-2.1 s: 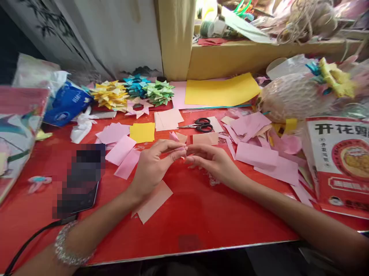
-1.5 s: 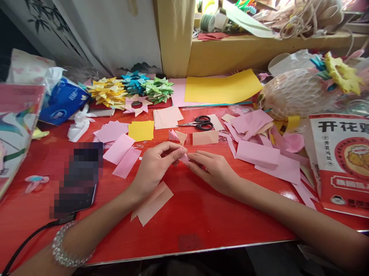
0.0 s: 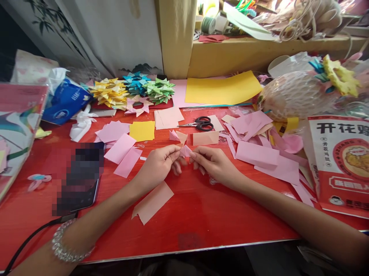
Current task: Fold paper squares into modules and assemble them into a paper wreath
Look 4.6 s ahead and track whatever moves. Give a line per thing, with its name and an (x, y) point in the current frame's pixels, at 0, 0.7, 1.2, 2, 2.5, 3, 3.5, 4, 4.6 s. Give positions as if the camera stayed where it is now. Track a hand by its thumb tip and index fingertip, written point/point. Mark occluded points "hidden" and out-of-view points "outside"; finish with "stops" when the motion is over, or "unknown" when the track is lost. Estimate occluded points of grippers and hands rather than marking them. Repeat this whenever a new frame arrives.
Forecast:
small folded pink origami module: (186, 152) (185, 160) (187, 150) (185, 148) (166, 138) stops
pink origami paper square: (120, 149) (120, 149) (120, 149) (120, 149) (120, 149) (120, 142) (182, 142) (183, 162) (191, 162)
left hand: (184, 150)/(188, 158) (187, 156)/(182, 168) (187, 150)/(184, 162) (181, 145)/(179, 152) (134, 135)/(125, 131) (125, 134)/(115, 140) (187, 159)/(192, 159) (180, 144)/(179, 144) (182, 156)/(188, 156)
right hand: (191, 154)/(194, 165) (187, 166)/(195, 176) (193, 151)/(193, 162) (191, 154)/(186, 162) (191, 150)/(188, 159) (192, 153)/(188, 162) (191, 151)/(184, 147) (193, 150)/(187, 152) (197, 146)/(187, 149)

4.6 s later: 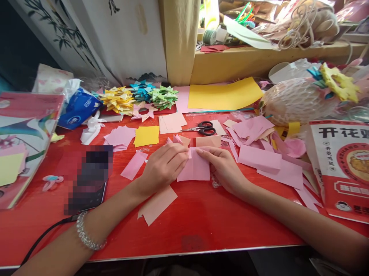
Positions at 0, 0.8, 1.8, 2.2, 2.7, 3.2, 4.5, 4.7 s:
pink origami paper square: (194, 165) (199, 164) (200, 158) (196, 165) (198, 159) (198, 158) (191, 166) (191, 165)
left hand: (185, 160)/(191, 159) (187, 166)/(194, 166) (189, 159)/(194, 157) (189, 154)/(186, 162) (190, 155)/(187, 162) (188, 152)/(187, 157) (186, 150)/(189, 154) (185, 149)/(189, 152)
right hand: (200, 150)/(190, 153) (200, 149)/(192, 153) (197, 154)/(191, 153) (191, 163)/(195, 169) (195, 157)/(194, 158) (197, 154)/(195, 156) (198, 156)/(187, 154) (196, 156)/(188, 145)

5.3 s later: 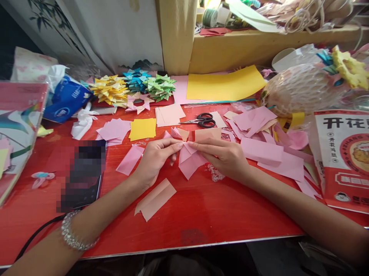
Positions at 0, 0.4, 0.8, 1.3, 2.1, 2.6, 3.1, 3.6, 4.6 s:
pink origami paper square: (190, 159) (190, 160) (192, 164) (190, 167) (188, 161) (193, 142) (197, 148) (193, 153) (195, 158)
left hand: (184, 144)/(187, 149) (184, 143)/(183, 153) (187, 146)/(187, 151) (188, 151)/(188, 155) (185, 143)/(184, 148) (179, 138)/(179, 144) (190, 151)/(186, 153) (187, 145)/(192, 147) (189, 152)/(192, 154)
right hand: (200, 149)/(186, 146) (199, 150)/(188, 149) (197, 143)/(188, 147) (192, 155)/(202, 168) (194, 150)/(199, 161) (201, 135)/(192, 138) (201, 139)/(198, 136) (200, 146)/(185, 144) (197, 145)/(212, 154)

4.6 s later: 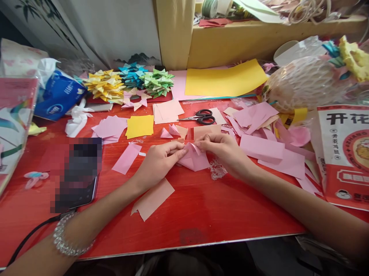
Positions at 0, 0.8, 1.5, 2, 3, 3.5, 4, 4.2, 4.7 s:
pink origami paper square: (194, 156) (195, 159) (196, 160) (194, 168) (187, 140) (189, 145) (190, 150) (190, 151) (190, 154)
left hand: (188, 149)/(191, 152) (189, 149)/(193, 148) (192, 150)/(195, 151) (191, 154)/(189, 158) (178, 136)/(174, 142) (186, 145)/(181, 147) (184, 144)/(183, 137) (182, 143)/(184, 136) (185, 143)/(187, 143)
right hand: (196, 142)/(211, 152) (192, 147)/(185, 145) (192, 149)/(188, 150) (187, 157)/(189, 162) (201, 130)/(194, 135) (193, 142)/(194, 150) (197, 140)/(190, 139) stops

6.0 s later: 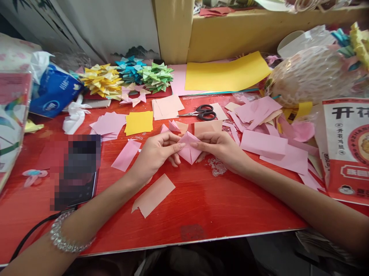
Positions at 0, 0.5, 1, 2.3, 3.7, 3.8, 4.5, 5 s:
pink origami paper square: (190, 147) (191, 159) (195, 147) (183, 146) (190, 144) (189, 144) (190, 144) (189, 140)
left hand: (188, 144)/(185, 143) (189, 145)/(187, 152) (186, 143)/(183, 149) (179, 137)/(180, 129) (190, 147)/(185, 154) (189, 146)/(183, 154) (187, 144)/(184, 147) (183, 140)/(186, 135)
right hand: (192, 143)/(186, 145) (187, 152)/(191, 161) (194, 140)/(193, 148) (189, 151)/(187, 150) (195, 138)/(194, 143) (195, 139)/(194, 143) (194, 140)/(195, 147) (198, 136)/(197, 133)

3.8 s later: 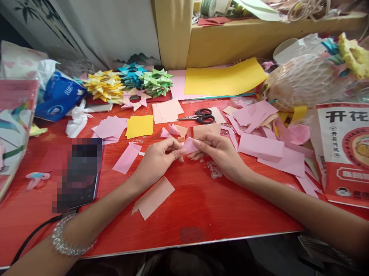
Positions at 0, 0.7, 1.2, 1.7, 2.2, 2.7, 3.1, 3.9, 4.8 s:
left hand: (188, 149)/(183, 157) (187, 147)/(183, 150) (182, 143)/(185, 139) (181, 147)/(188, 142) (188, 147)/(185, 147) (187, 148)/(182, 135) (188, 147)/(185, 151) (188, 154)/(196, 144) (188, 148)/(183, 155)
right hand: (194, 142)/(193, 147) (193, 144)/(194, 151) (197, 140)/(196, 136) (196, 139)/(194, 139) (192, 145)/(194, 145) (192, 143)/(188, 139) (188, 151)/(190, 156) (192, 149)/(188, 160) (189, 150)/(191, 160)

